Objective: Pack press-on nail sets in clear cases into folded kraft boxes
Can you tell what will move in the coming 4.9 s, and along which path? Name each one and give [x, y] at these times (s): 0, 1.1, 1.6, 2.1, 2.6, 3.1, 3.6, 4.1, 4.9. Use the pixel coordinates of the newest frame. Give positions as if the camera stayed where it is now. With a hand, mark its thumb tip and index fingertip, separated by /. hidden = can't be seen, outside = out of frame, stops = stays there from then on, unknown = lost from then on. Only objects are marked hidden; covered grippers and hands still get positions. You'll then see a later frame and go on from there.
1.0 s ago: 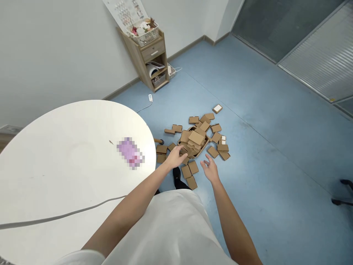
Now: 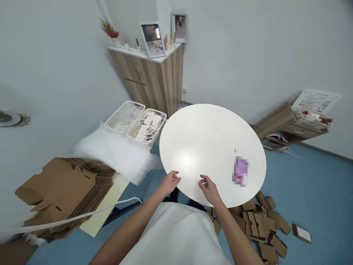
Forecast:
press-on nail set card: hidden [145, 127] [145, 129] [146, 129] [147, 125] [177, 149] [180, 154] [179, 151] [193, 159]
left hand: [181, 177]/[180, 174] [142, 146]/[141, 145] [145, 134]/[145, 132] [148, 134]/[149, 132] [148, 131]/[148, 126] [171, 149]/[173, 146] [175, 151]/[177, 150] [177, 147]/[178, 147] [190, 154]/[189, 155]
right hand: [200, 182]/[200, 176] [153, 147]/[151, 146] [150, 132]/[149, 128] [151, 133]/[152, 132] [151, 129]/[151, 125] [181, 156]/[183, 148] [185, 160]/[186, 154] [182, 159]/[184, 155] [198, 167]/[199, 165]

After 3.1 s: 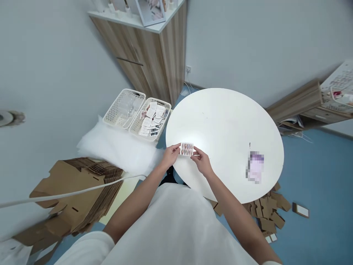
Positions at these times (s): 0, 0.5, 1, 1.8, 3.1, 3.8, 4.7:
press-on nail set card: [187, 149] [192, 155] [190, 153] [207, 163] [195, 150] [179, 134] [177, 130]
left hand: [180, 149]/[181, 144] [185, 151]/[187, 149] [187, 147]/[188, 147] [202, 156]/[201, 155] [191, 149]/[193, 145] [174, 139]/[177, 130] [172, 134]/[176, 128]
right hand: [192, 157]/[193, 147] [197, 162]/[197, 153] [194, 161]/[195, 155] [212, 171]/[213, 166] [200, 158]/[201, 144] [182, 142]/[185, 132] [180, 138]/[183, 129]

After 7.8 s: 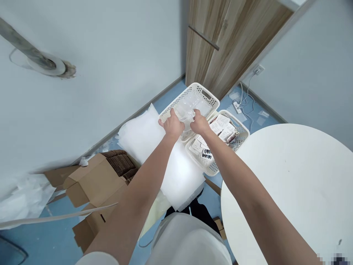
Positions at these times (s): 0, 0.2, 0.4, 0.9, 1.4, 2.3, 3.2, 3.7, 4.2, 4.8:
clear hinged plastic case: [186, 117] [201, 124] [230, 154] outside outside outside outside outside outside outside
left hand: [180, 124]/[173, 110] [194, 128]/[183, 109] [225, 158]/[213, 137] outside/[311, 264] outside outside outside outside outside outside
right hand: [193, 125]/[195, 110] [208, 131]/[211, 116] [238, 157]/[242, 144] outside outside outside outside outside outside outside

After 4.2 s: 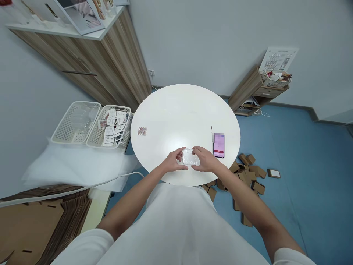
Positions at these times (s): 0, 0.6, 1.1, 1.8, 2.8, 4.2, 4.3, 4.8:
clear hinged plastic case: [190, 157] [192, 158] [192, 156] [192, 158] [192, 158] [186, 150] stops
left hand: [187, 170]/[187, 148] [190, 168]/[189, 150] [189, 167]/[189, 149] [189, 169]/[189, 151] [189, 168]/[188, 150] [182, 159]/[179, 151] stops
right hand: [194, 167]/[193, 157] [195, 167]/[194, 158] [195, 166]/[194, 157] [196, 167]/[195, 159] [196, 164]/[195, 156] [195, 155]/[194, 149] [193, 158]/[193, 152] [192, 160]/[189, 152]

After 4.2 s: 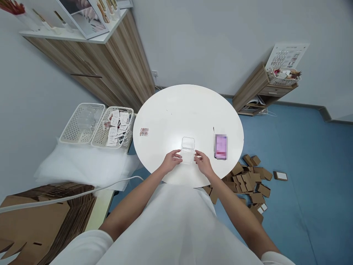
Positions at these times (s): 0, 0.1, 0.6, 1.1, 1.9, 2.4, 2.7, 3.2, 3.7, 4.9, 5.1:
press-on nail set card: [144, 132] [144, 132] [144, 132] [144, 132] [144, 132] [144, 132] [144, 132] [144, 132] [146, 134] [186, 157] [187, 157]
left hand: [183, 160]/[180, 151] [183, 160]/[180, 152] [181, 160]/[181, 153] [179, 163]/[181, 156] [144, 149]/[144, 143] [138, 136]/[139, 129] [140, 137]/[142, 129] [140, 136]/[142, 129] [142, 139]/[144, 129] [181, 163]/[184, 152] [181, 163]/[184, 153]
right hand: [196, 156]/[195, 150] [194, 159]/[194, 153] [193, 161]/[191, 153] [193, 164]/[194, 155] [171, 153]/[171, 148] [153, 140]/[153, 134] [149, 137]/[150, 129] [149, 137]/[150, 129] [150, 140]/[151, 129] [190, 164]/[191, 153] [190, 163]/[191, 154]

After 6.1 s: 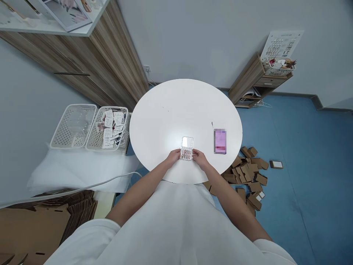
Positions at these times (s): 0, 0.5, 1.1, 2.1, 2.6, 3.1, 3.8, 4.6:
clear hinged plastic case: [187, 149] [188, 149] [191, 152] [186, 157] [183, 160] [184, 158] [185, 156] [187, 157]
left hand: [183, 155]/[185, 152] [184, 154]/[183, 151] [186, 156]/[184, 153] [178, 157]/[179, 152] [176, 158]/[177, 154] [179, 159]/[178, 153] [180, 162]/[179, 159] [182, 166]/[182, 149]
right hand: [193, 158]/[191, 149] [197, 157]/[195, 150] [199, 146]/[198, 144] [193, 160]/[193, 154] [193, 162]/[191, 158] [193, 161]/[193, 156] [190, 161]/[193, 157] [192, 166]/[192, 149]

